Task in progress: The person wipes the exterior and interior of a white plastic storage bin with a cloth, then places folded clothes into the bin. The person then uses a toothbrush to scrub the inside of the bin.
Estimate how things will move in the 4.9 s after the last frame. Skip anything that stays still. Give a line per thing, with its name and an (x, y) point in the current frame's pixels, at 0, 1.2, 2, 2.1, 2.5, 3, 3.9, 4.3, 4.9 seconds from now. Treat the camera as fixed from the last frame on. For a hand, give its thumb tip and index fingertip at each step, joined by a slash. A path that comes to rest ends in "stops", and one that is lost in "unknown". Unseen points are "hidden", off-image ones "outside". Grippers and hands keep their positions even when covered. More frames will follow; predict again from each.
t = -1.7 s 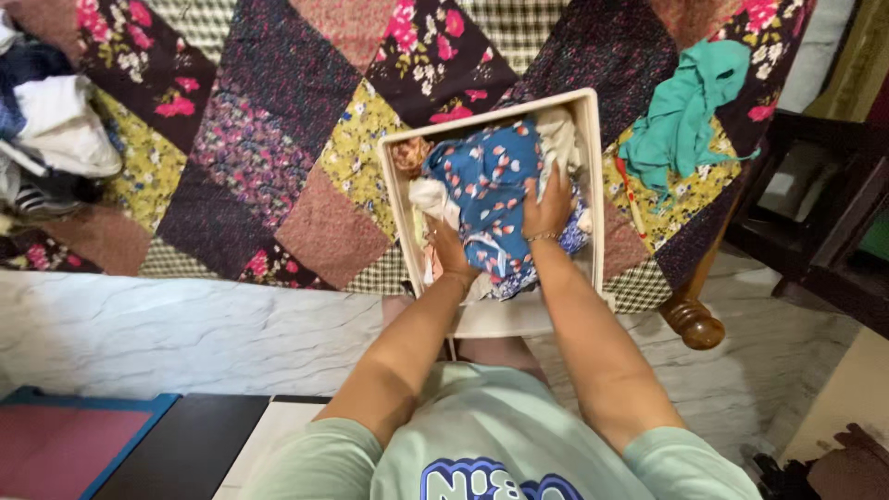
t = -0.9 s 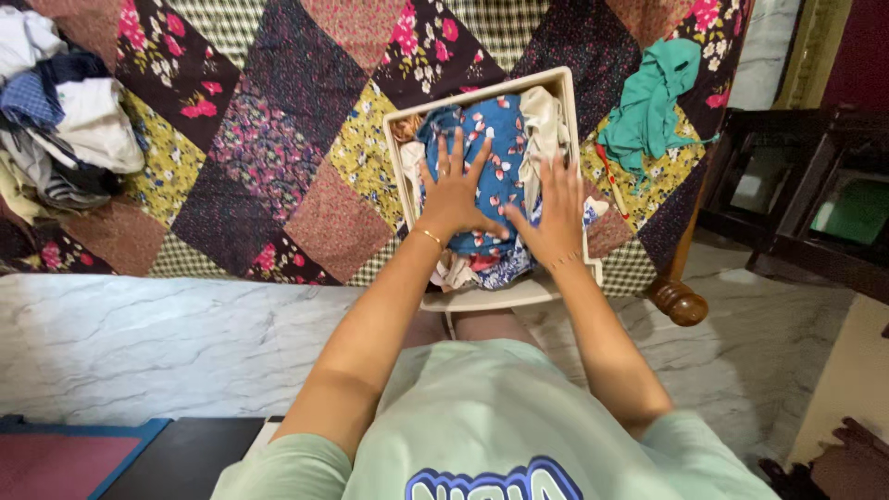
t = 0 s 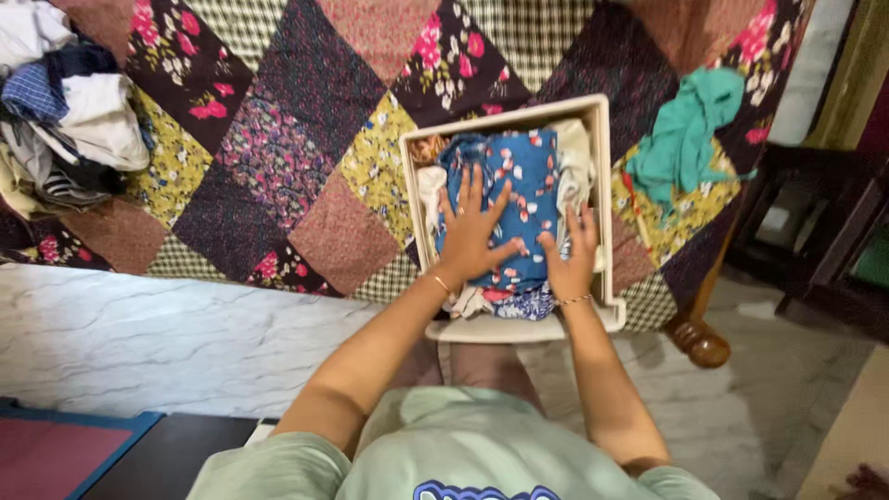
white plastic storage bin with clothes: (511, 219) (317, 71) outside outside stops
empty white plastic storage bin: hidden hidden hidden hidden outside outside (795, 264) (563, 190) (487, 239)
blue floral garment: (507, 201) outside stops
left hand: (522, 248)/(506, 186) (255, 182)/(253, 153) (370, 175)/(367, 156) (387, 201)/(391, 184) (378, 196)/(388, 176) (518, 241)/(529, 207) (750, 418)/(799, 394) (475, 224)/(438, 207) (407, 263)/(373, 218)
right hand: (547, 240)/(570, 217) (467, 199)/(476, 179) outside outside (530, 233)/(531, 223) outside (784, 346)/(788, 316) (754, 147)/(746, 141) (619, 182)/(633, 149)

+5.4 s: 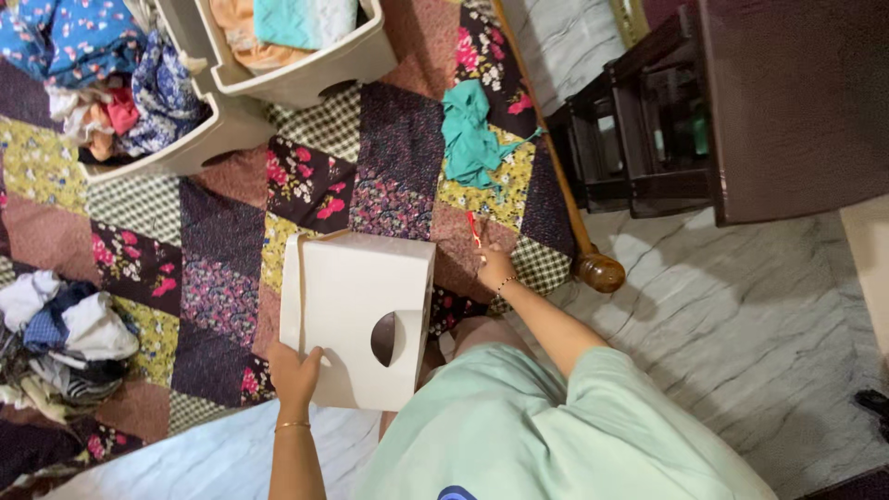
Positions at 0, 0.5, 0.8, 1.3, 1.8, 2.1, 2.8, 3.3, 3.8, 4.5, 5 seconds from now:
empty white plastic storage bin: (357, 319) (386, 276) (427, 277) (424, 290) (421, 282) (410, 273) (402, 261) (396, 274) (381, 273) (361, 296) (366, 292)
red toothbrush: (476, 236) (439, 203) (401, 220) (390, 221) (373, 317) (357, 367) (349, 402) (423, 277) (429, 296) (419, 299) (419, 292)
left hand: (320, 345)/(295, 344) (330, 280)/(320, 284) (377, 267)/(376, 256) (381, 290)/(387, 283) (358, 270)/(369, 261) (331, 248)/(338, 237) (319, 236)/(333, 231) (335, 277)/(336, 269) (315, 283)/(316, 275) (292, 323)/(283, 317) (303, 320)/(301, 315)
right hand: (479, 259)/(473, 247) (458, 233)/(453, 209) (412, 243)/(406, 214) (394, 247)/(392, 225) (379, 342)/(375, 323) (364, 381)/(363, 358) (375, 419)/(369, 389) (445, 287)/(435, 273) (461, 299)/(439, 290) (442, 297)/(432, 288) (435, 292)/(428, 285)

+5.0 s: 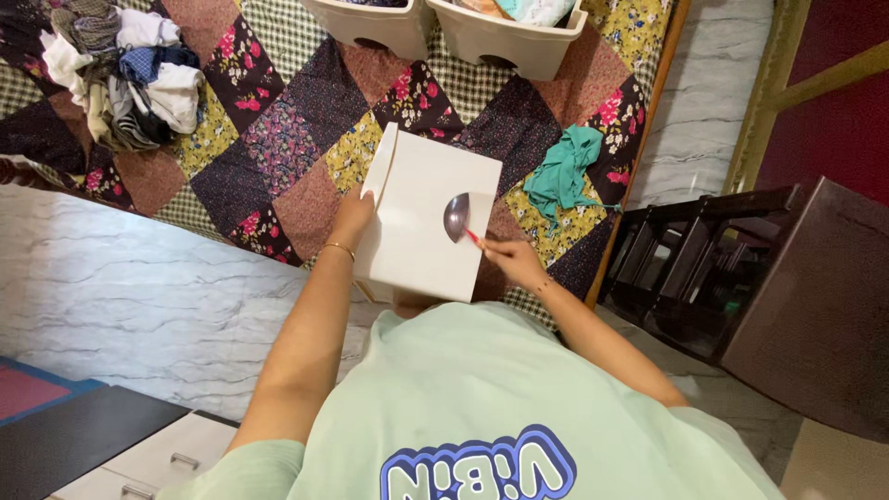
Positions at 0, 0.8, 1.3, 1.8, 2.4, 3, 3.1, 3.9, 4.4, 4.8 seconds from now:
empty white plastic storage bin: (428, 215) (441, 207) (475, 174) (449, 169) (496, 168) (520, 167) (509, 157) (494, 156) (485, 159) (499, 170)
red toothbrush: (479, 243) (514, 175) (440, 113) (431, 164) (463, 208) (481, 245) (530, 286) (468, 184) (506, 141) (561, 106)
left hand: (371, 194)/(368, 191) (420, 140)/(424, 138) (424, 109)/(443, 112) (420, 113)/(442, 130) (428, 182)/(414, 207) (385, 195)/(395, 208) (375, 196)/(385, 212) (444, 210)/(432, 230) (472, 234)/(454, 246) (474, 254)/(454, 260)
right hand: (490, 253)/(487, 244) (520, 214)/(521, 190) (433, 180)/(443, 133) (437, 209)/(439, 170) (473, 241)/(461, 213) (536, 287)/(497, 253) (581, 311)/(546, 290) (474, 216)/(465, 192) (511, 163)/(495, 159) (557, 136)/(544, 137)

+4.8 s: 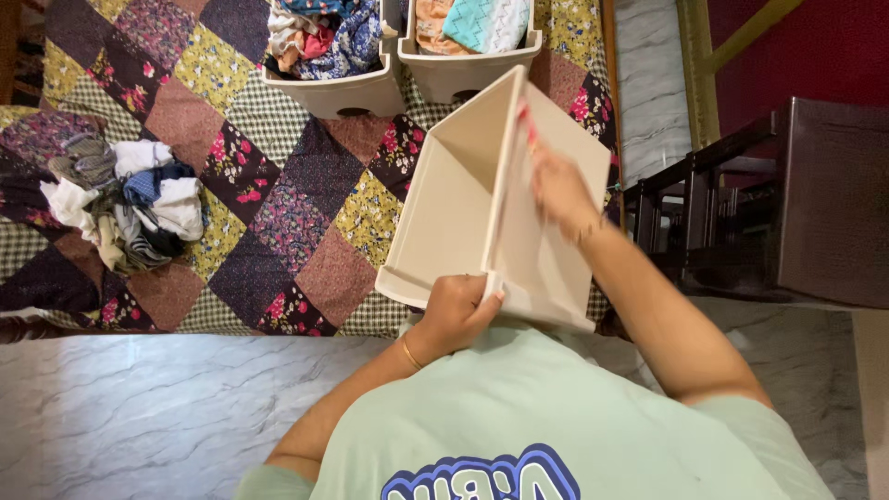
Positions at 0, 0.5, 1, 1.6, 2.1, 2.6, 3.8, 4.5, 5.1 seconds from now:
empty white plastic storage bin: (497, 206) (495, 201) (514, 207) (523, 205) (489, 206) (471, 206) (469, 214) (476, 218) (459, 241)
red toothbrush: (531, 132) (534, 275) (556, 312) (492, 171) (491, 201) (470, 245) (515, 168) (545, 166) (529, 205)
left hand: (500, 289)/(483, 301) (462, 264)/(451, 283) (448, 280)/(435, 297) (475, 278)/(460, 284) (461, 269)/(454, 276) (417, 245)/(427, 240) (424, 263)/(424, 256) (417, 254)/(417, 254) (481, 179)/(479, 181)
right hand: (536, 158)/(524, 163) (569, 284)/(542, 271) (583, 323)/(562, 310) (493, 205)/(507, 210) (480, 225)/(486, 230) (490, 245)/(468, 244) (535, 169)/(515, 173) (545, 186)/(557, 165) (535, 237)/(536, 212)

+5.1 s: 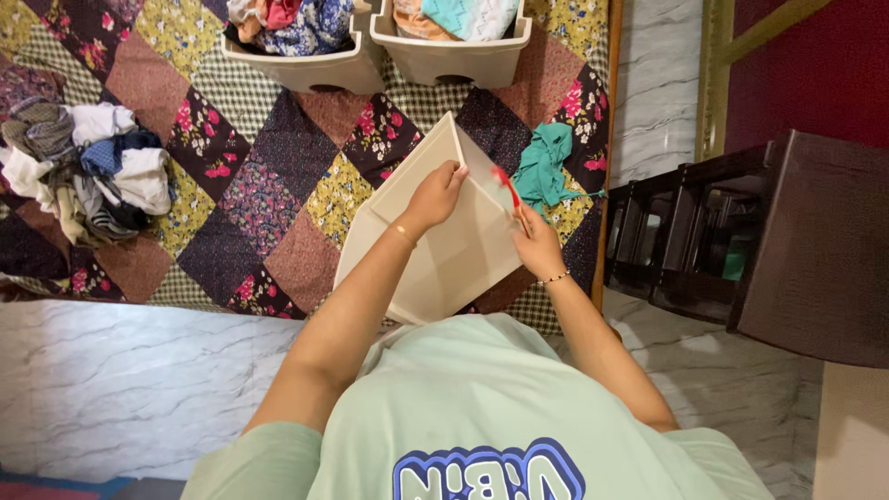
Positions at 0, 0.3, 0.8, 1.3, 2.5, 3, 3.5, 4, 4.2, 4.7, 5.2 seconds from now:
empty white plastic storage bin: (438, 229) (460, 208) (465, 207) (474, 207) (456, 209) (452, 207) (456, 205) (450, 215) (448, 224) (456, 200) (488, 231)
red toothbrush: (511, 197) (476, 182) (458, 193) (460, 209) (453, 128) (448, 254) (450, 241) (453, 127) (464, 142) (457, 235) (521, 261)
left hand: (464, 168)/(462, 169) (447, 178)/(453, 170) (447, 197)/(448, 180) (446, 217)/(455, 212) (434, 234)/(441, 244) (426, 218)/(435, 227) (437, 215)/(446, 228) (441, 243)/(447, 253) (448, 253)/(452, 258) (441, 217)/(448, 226) (502, 161)/(500, 155)
right hand: (515, 230)/(518, 204) (497, 224)/(490, 191) (463, 246)/(464, 218) (474, 249)/(474, 231) (465, 168)/(460, 138) (472, 302)/(462, 262) (463, 293)/(459, 251) (460, 166)/(463, 141) (473, 183)/(472, 155) (485, 290)/(469, 249) (530, 300)/(524, 268)

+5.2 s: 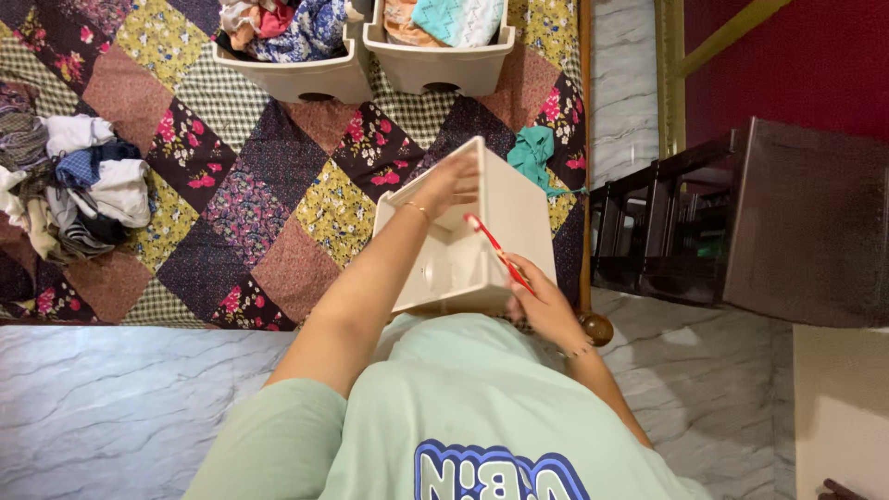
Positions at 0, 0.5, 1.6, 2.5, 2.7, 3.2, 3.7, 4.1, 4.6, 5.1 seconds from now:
empty white plastic storage bin: (465, 229) (449, 243) (458, 211) (439, 224) (437, 227) (428, 231) (421, 233) (425, 231) (426, 235) (436, 229)
red toothbrush: (500, 253) (480, 246) (439, 206) (420, 173) (418, 220) (415, 171) (413, 172) (417, 205) (419, 203) (434, 287)
left hand: (473, 164)/(470, 160) (468, 176)/(478, 189) (417, 214)/(431, 215) (412, 267)/(423, 257) (410, 269)/(422, 256) (423, 269)/(423, 267) (420, 266)/(420, 264) (420, 265)/(417, 266) (418, 273)/(415, 271) (401, 253)/(415, 251)
right hand: (511, 290)/(503, 260) (476, 280)/(465, 276) (453, 237)/(452, 214) (438, 201)/(430, 177) (442, 253)/(433, 222) (437, 192)/(427, 189) (428, 186)/(423, 166) (429, 211)/(423, 206) (430, 212)/(428, 213) (460, 308)/(442, 285)

